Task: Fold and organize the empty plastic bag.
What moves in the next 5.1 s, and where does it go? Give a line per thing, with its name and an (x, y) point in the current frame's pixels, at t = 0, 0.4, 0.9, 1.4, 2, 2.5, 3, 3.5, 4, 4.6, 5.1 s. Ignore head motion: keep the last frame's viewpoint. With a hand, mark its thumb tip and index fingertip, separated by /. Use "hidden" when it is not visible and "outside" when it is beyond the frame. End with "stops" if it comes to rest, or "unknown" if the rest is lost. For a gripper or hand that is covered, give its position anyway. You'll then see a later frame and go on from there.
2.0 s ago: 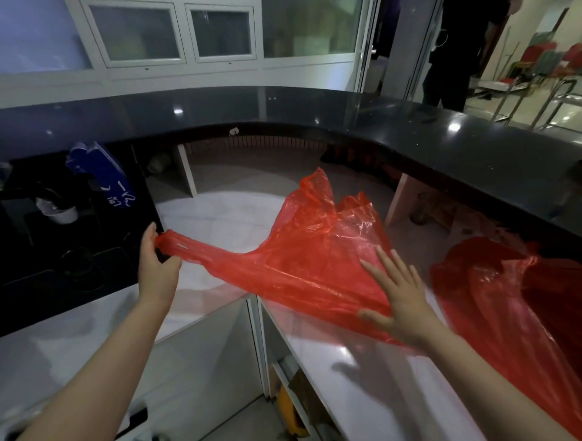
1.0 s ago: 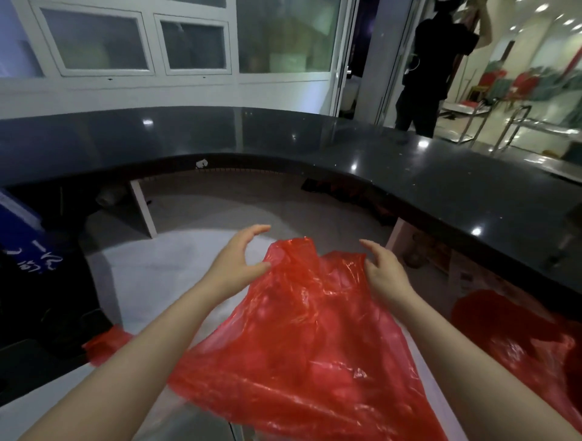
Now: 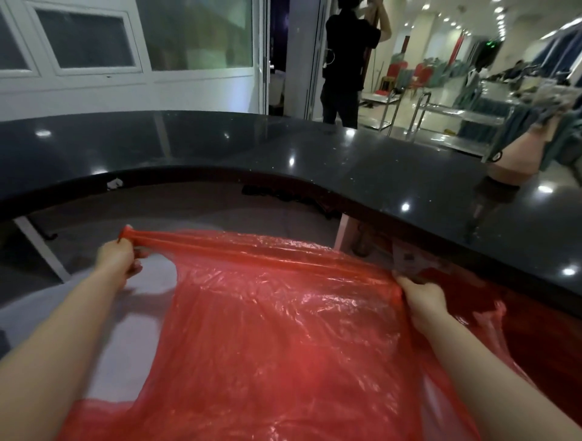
red plastic bag: (286, 346) (271, 346) (291, 343) (282, 357) (280, 367) (273, 369) (281, 392) (293, 381) (296, 375) (285, 367) (321, 354)
left hand: (126, 226)/(136, 242) (118, 223)/(141, 222) (146, 212)/(168, 222) (131, 222)/(128, 214) (141, 250)/(146, 238) (150, 248)/(153, 245) (189, 263)/(197, 249) (228, 286)/(213, 287) (275, 302)/(267, 273) (271, 310)/(270, 273) (250, 340)/(247, 303)
right hand: (391, 270)/(397, 279) (389, 284)/(384, 278) (405, 280)/(399, 284) (406, 277)/(411, 277) (382, 279)/(396, 271) (288, 288)/(290, 285) (319, 331)/(339, 337) (365, 319)/(386, 329) (389, 314)/(385, 310) (380, 323)/(391, 314) (423, 323)/(421, 310)

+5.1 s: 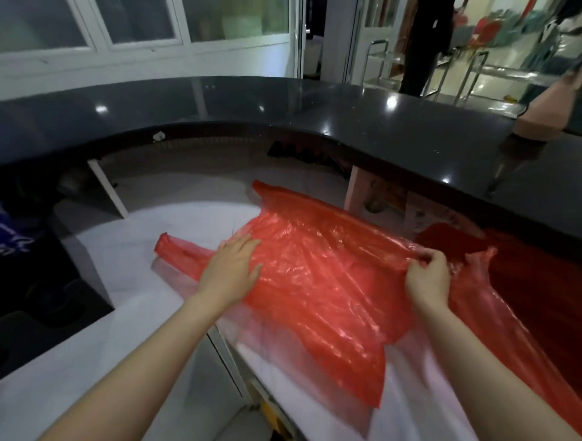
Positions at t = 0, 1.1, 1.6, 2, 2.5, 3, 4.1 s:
red plastic bag: (318, 277) (279, 306) (280, 311) (281, 310) (299, 300) (297, 289) (306, 297)
left hand: (260, 259)/(260, 232) (186, 418)/(197, 423) (185, 400)/(201, 415) (190, 389)/(204, 403) (259, 405)/(269, 414) (193, 332)/(204, 314) (172, 257)/(187, 256)
right hand: (414, 261)/(414, 250) (402, 341)/(403, 329) (397, 348)/(390, 341) (364, 361)/(367, 326) (297, 374)/(301, 321) (325, 354)/(337, 314) (375, 405)/(390, 371)

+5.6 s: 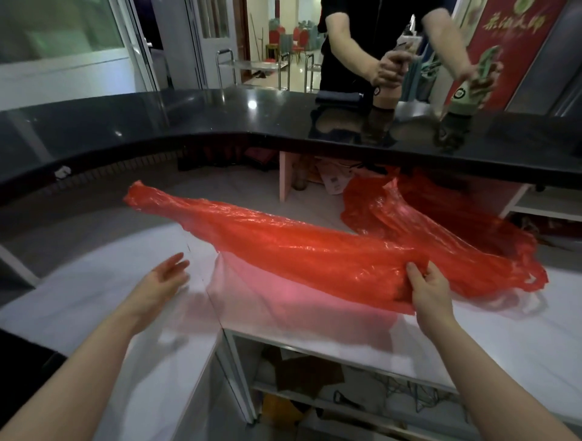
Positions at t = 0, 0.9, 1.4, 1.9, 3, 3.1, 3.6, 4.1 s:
red plastic bag: (296, 255) (308, 270) (303, 262) (292, 264) (292, 270) (290, 270) (273, 253) (258, 251)
left hand: (186, 268)/(184, 253) (239, 263)/(238, 263) (237, 265)/(233, 260) (225, 267)/(214, 272) (276, 251)/(276, 232) (274, 247)/(272, 229) (249, 236)/(239, 219) (196, 237)/(178, 225)
right hand: (409, 262)/(402, 263) (392, 293)/(391, 298) (386, 287)/(384, 292) (382, 272)/(389, 288) (313, 251)/(311, 230) (308, 253)/(306, 233) (293, 235)/(290, 216) (291, 230)/(287, 213)

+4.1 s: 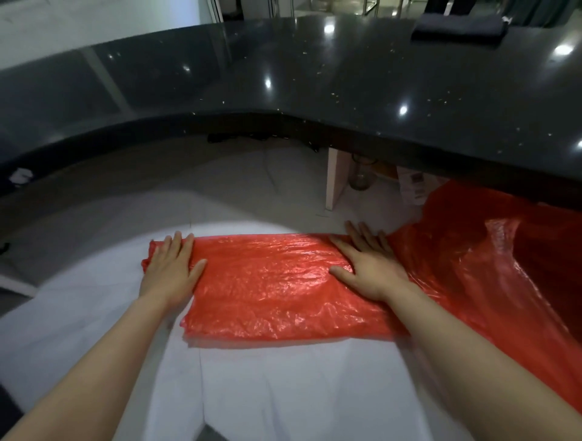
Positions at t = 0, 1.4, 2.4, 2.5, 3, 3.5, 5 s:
red plastic bag: (282, 286) (272, 312) (264, 336) (268, 338) (268, 338) (261, 335) (283, 344)
left hand: (203, 256)/(187, 232) outside/(279, 381) (213, 417)/(215, 431) (213, 412)/(212, 433) (222, 385)/(217, 385) (203, 376)/(210, 378) (217, 396)/(216, 402)
right hand: (331, 266)/(332, 232) (317, 369)/(364, 335) (330, 407)/(331, 402) (333, 404)/(335, 405) (329, 410)/(335, 414) (296, 440)/(293, 390) (333, 408)/(342, 376)

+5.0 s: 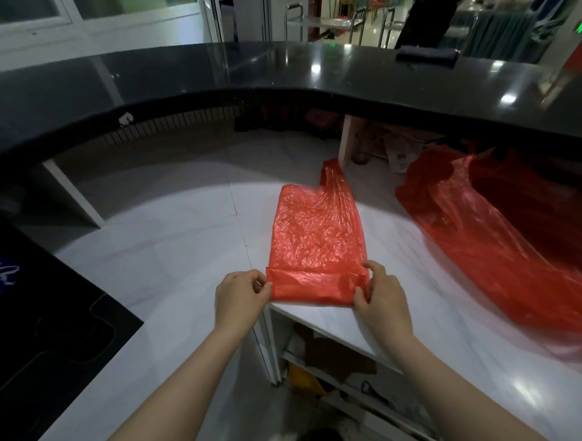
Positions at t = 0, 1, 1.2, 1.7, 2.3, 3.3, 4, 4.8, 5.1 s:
red plastic bag: (318, 241) (321, 248) (319, 249) (310, 246) (320, 262) (320, 272) (332, 276) (332, 283) (330, 270)
left hand: (270, 280)/(268, 284) (278, 281)/(272, 247) (277, 285)/(286, 259) (279, 284)/(274, 265) (271, 280)/(268, 271) (268, 273)/(262, 255) (287, 299)/(281, 282) (296, 300)/(299, 274) (295, 261)/(278, 243)
right hand: (355, 286)/(361, 265) (354, 284)/(371, 265) (355, 282)/(355, 269) (341, 297)/(344, 266) (360, 280)/(370, 266) (363, 290)/(367, 299) (364, 288)/(370, 276) (366, 290)/(363, 276) (362, 267)/(378, 257)

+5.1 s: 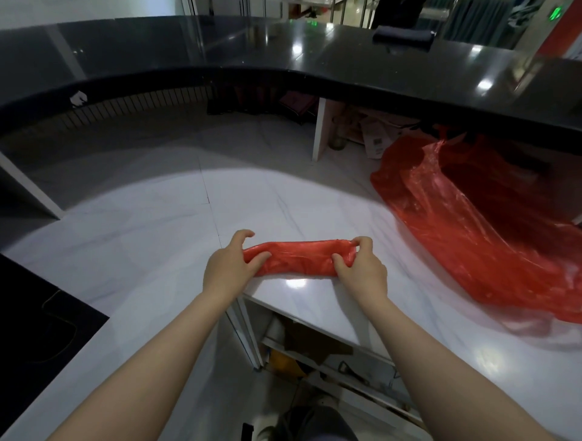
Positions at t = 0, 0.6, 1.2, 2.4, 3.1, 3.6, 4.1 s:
red plastic bag: (300, 258) (297, 263) (302, 265) (292, 237) stops
red plastic bag: (477, 223) (477, 223) (477, 223) (486, 244) (506, 266) (441, 269) (431, 267)
left hand: (268, 249)/(250, 232) (311, 275)/(310, 241) (312, 280)/(298, 237) (490, 353)/(418, 294) (505, 326)/(517, 332) (336, 312)/(345, 326) (285, 333)/(297, 346)
right hand: (336, 253)/(351, 244) (334, 257)/(324, 235) (355, 294)/(362, 256) (572, 315)/(574, 315) outside outside outside

